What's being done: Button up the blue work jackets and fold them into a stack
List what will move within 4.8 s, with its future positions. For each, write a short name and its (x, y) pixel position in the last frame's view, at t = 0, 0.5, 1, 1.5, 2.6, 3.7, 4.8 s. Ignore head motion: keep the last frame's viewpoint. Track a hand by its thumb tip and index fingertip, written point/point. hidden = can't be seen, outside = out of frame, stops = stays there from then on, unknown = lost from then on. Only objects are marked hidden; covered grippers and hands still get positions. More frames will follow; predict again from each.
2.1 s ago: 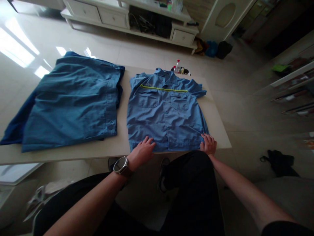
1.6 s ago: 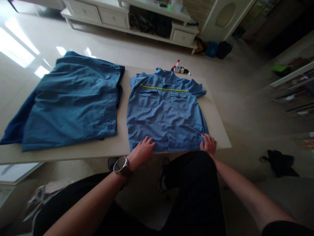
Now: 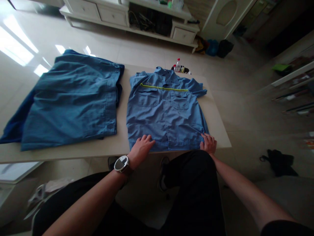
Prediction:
left hand: (147, 148)/(154, 145) (148, 145)/(150, 147) (153, 154)/(160, 146) (161, 159)/(164, 152) (163, 141)/(164, 141) (153, 136)/(154, 138) (158, 150)/(154, 148)
right hand: (201, 142)/(200, 134) (201, 141)/(201, 134) (201, 141)/(200, 134) (171, 150)/(172, 146) (166, 133)/(168, 136) (157, 131)/(162, 133) (163, 132)/(162, 132)

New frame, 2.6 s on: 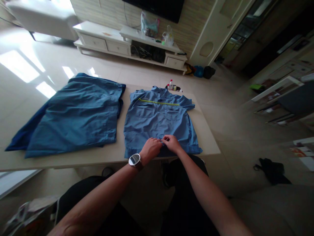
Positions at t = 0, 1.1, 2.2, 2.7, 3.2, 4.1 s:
left hand: (158, 147)/(159, 148) (149, 143)/(151, 145) (154, 156)/(150, 154) (160, 139)/(156, 140) (157, 137)/(157, 140) (154, 133)/(155, 136)
right hand: (161, 141)/(163, 143) (153, 137)/(157, 140) (158, 141)/(157, 140) (157, 135)/(159, 135) (158, 132)/(160, 133) (157, 134)/(158, 135)

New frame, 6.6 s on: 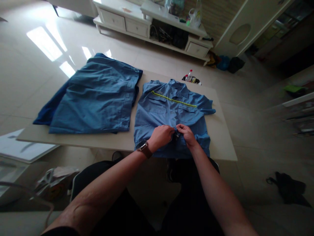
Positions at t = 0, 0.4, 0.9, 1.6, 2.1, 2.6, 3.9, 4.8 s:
blue work jacket with yellow stripe: (172, 118) (172, 119) (172, 119) (178, 129) (178, 127) (177, 127) (174, 128) (173, 129)
left hand: (173, 132)/(173, 135) (171, 135)/(171, 139) (171, 141)/(166, 140) (176, 132)/(176, 131) (175, 129)/(176, 129) (174, 135)/(174, 134) (175, 129)/(170, 129) (171, 126)/(173, 128)
right hand: (175, 127)/(177, 129) (179, 124)/(179, 129) (180, 135)/(186, 137) (189, 131)/(188, 126) (180, 130)/(179, 132) (186, 127)/(186, 129) (179, 123)/(177, 124) (175, 125)/(175, 125)

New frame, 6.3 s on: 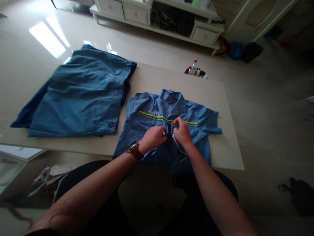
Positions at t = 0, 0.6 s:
left hand: (163, 137)/(167, 134) (163, 136)/(160, 135)
right hand: (176, 129)/(173, 126) (169, 125)/(169, 128)

